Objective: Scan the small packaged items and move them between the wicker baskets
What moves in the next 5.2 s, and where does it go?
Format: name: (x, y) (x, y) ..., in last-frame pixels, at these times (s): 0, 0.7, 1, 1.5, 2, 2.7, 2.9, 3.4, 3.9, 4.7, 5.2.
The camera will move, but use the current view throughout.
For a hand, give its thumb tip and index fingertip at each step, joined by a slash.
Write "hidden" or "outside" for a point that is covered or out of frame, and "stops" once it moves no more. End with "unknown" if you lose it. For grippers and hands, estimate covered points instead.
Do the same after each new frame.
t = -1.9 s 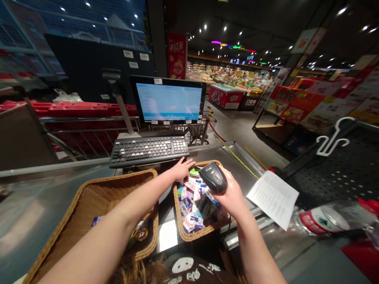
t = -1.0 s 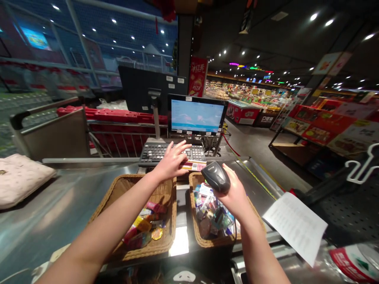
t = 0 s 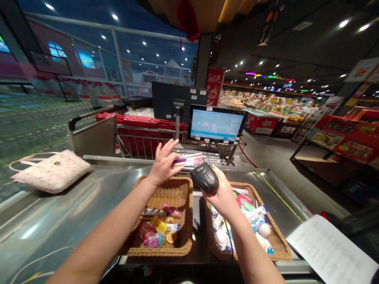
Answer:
black barcode scanner: (205, 178) (200, 182) (200, 184) (198, 186) (194, 187) (185, 192) (179, 198) (175, 205) (188, 201) (238, 186) (246, 187)
long pink packet with brown stripe: (189, 160) (182, 160) (181, 162) (176, 173) (166, 191) (157, 200) (157, 205) (156, 211) (162, 209) (152, 212) (152, 212)
left hand: (183, 165)/(180, 159) (176, 165)/(173, 160) (174, 166)/(172, 161) (168, 178)/(166, 173) (160, 195)/(159, 189) (156, 203)/(152, 199) (154, 208)/(153, 201) (148, 224)/(151, 207) (167, 209)/(164, 202) (224, 213)/(222, 201) (229, 215)/(227, 205)
right hand: (205, 189)/(203, 172) (201, 194)/(197, 178) (200, 195)/(197, 179) (199, 198)/(195, 182) (194, 198)/(192, 183) (186, 204)/(182, 191) (180, 209)/(176, 198) (178, 218)/(174, 206) (191, 213)/(187, 203) (236, 196)/(235, 180) (245, 196)/(244, 181)

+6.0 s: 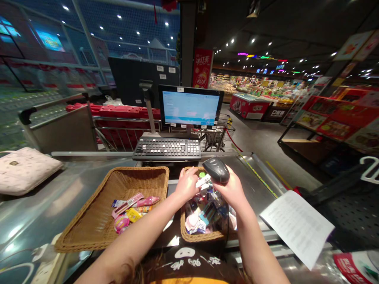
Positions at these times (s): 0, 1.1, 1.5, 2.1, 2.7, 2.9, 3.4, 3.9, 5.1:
black barcode scanner: (216, 170) (203, 168) (193, 169) (179, 172) (162, 177) (157, 179) (147, 183) (148, 182) (160, 176)
white and blue stick sachet: (203, 181) (186, 147) (179, 148) (166, 150) (148, 161) (144, 168) (142, 180) (147, 187) (138, 191)
left hand: (199, 187)/(198, 186) (173, 151)/(172, 150) (165, 151)/(165, 149) (149, 155)/(148, 154) (129, 166)/(128, 165) (124, 174)/(124, 173) (124, 186)/(124, 184) (132, 190)/(134, 188) (156, 183)/(161, 175)
right hand: (213, 180)/(214, 169) (199, 176)/(203, 159) (193, 180)/(193, 163) (179, 184)/(178, 167) (163, 190)/(160, 174) (158, 190)/(154, 177) (148, 194)/(144, 186) (149, 192)/(146, 188) (160, 186)/(157, 176)

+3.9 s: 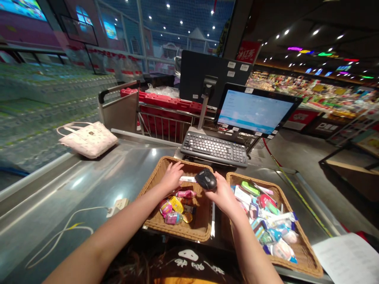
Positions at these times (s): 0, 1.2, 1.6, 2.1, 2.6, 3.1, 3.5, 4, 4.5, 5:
black barcode scanner: (206, 180) (221, 178) (268, 187) (294, 191) (294, 189) (294, 190) (292, 192) (288, 192) (275, 192) (259, 189)
small green packet: (250, 189) (250, 189) (250, 189) (250, 189) (250, 189) (255, 187) (258, 184) (257, 175) (249, 165) (240, 161)
left hand: (181, 180)/(182, 179) (205, 180)/(210, 174) (238, 187)/(244, 175) (245, 188)/(250, 183) (249, 185)/(248, 183) (247, 184)/(246, 184) (248, 182)/(248, 182) (243, 173)/(244, 173) (235, 164)/(236, 163) (226, 160)/(228, 160)
right hand: (207, 190)/(204, 185) (220, 188)/(218, 177) (263, 196)/(263, 184) (288, 198)/(290, 184) (290, 196)/(289, 184) (289, 198)/(289, 186) (287, 199)/(287, 187) (283, 199)/(285, 186) (272, 200)/(271, 186) (257, 199)/(258, 179)

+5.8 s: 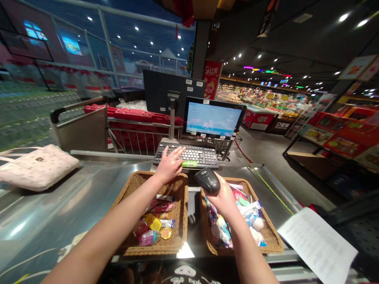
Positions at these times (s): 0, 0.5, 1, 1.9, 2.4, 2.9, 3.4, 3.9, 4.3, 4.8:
black barcode scanner: (208, 181) (198, 182) (192, 183) (190, 184) (224, 181) (267, 184) (276, 186) (275, 185) (269, 183) (261, 179)
small green packet: (189, 164) (178, 170) (171, 184) (162, 202) (165, 202) stops
white and blue stick sachet: hidden hidden hidden hidden hidden hidden (254, 204) (246, 202) (238, 185) (233, 170)
left hand: (181, 166)/(183, 165) (170, 171)/(172, 171) (162, 186)/(163, 187) (155, 203)/(158, 204) (181, 196)/(182, 191) (244, 216)/(243, 202) (250, 207)/(250, 208) (239, 204)/(238, 200) (232, 189)/(230, 186) (223, 173)/(222, 170)
right hand: (207, 191)/(207, 174) (198, 192)/(199, 175) (192, 193)/(192, 176) (189, 195)/(187, 180) (219, 191)/(221, 177) (260, 192)/(263, 182) (270, 192)/(272, 184) (269, 192)/(270, 185) (263, 191)/(265, 182) (256, 187)/(258, 176)

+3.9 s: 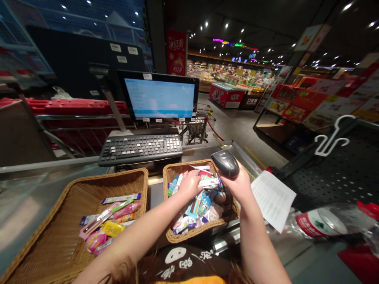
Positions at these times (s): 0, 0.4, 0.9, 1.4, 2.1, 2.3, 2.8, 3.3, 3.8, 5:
black barcode scanner: (226, 164) (221, 163) (212, 161) (198, 164) (184, 166) (182, 166) (175, 168) (161, 171) (144, 180) hidden
white and blue stick sachet: (209, 183) (199, 170) (189, 156) (179, 145) (165, 144) (162, 145) (156, 148) (139, 157) (122, 180) (110, 210)
left hand: (202, 187)/(201, 183) (192, 175)/(191, 172) (178, 161)/(176, 158) (165, 150)/(165, 147) (149, 151)/(149, 147) (147, 152)/(146, 148) (137, 156)/(137, 152) (117, 167)/(117, 164) (99, 193)/(100, 189) (105, 220)/(106, 210)
right hand: (220, 173)/(223, 164) (215, 173)/(218, 162) (206, 171)/(211, 158) (193, 173)/(197, 158) (182, 176)/(180, 162) (181, 176)/(180, 162) (173, 179)/(174, 162) (158, 182)/(160, 162) (142, 193)/(142, 173) unknown

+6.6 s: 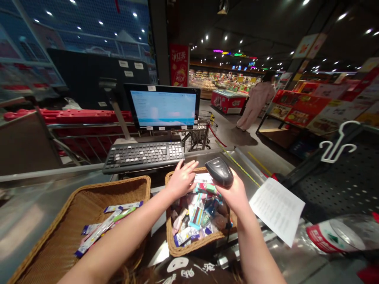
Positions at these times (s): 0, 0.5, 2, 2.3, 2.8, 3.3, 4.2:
black barcode scanner: (219, 171) (202, 169) (155, 182) (148, 185) (131, 194) (120, 205) (120, 208)
white and blue stick sachet: (203, 178) (175, 153) (133, 156) (126, 162) (107, 182) (103, 211) (92, 233)
left hand: (195, 182)/(194, 180) (162, 158)/(162, 156) (117, 163)/(120, 160) (108, 170)/(113, 166) (90, 192)/(93, 191) (88, 221)/(89, 221) (104, 245)/(107, 244)
right hand: (214, 182)/(218, 168) (196, 180)/(203, 160) (155, 195)/(155, 172) (148, 199)/(146, 177) (132, 208)/(130, 181) (120, 220)/(117, 194) (117, 224)/(123, 197)

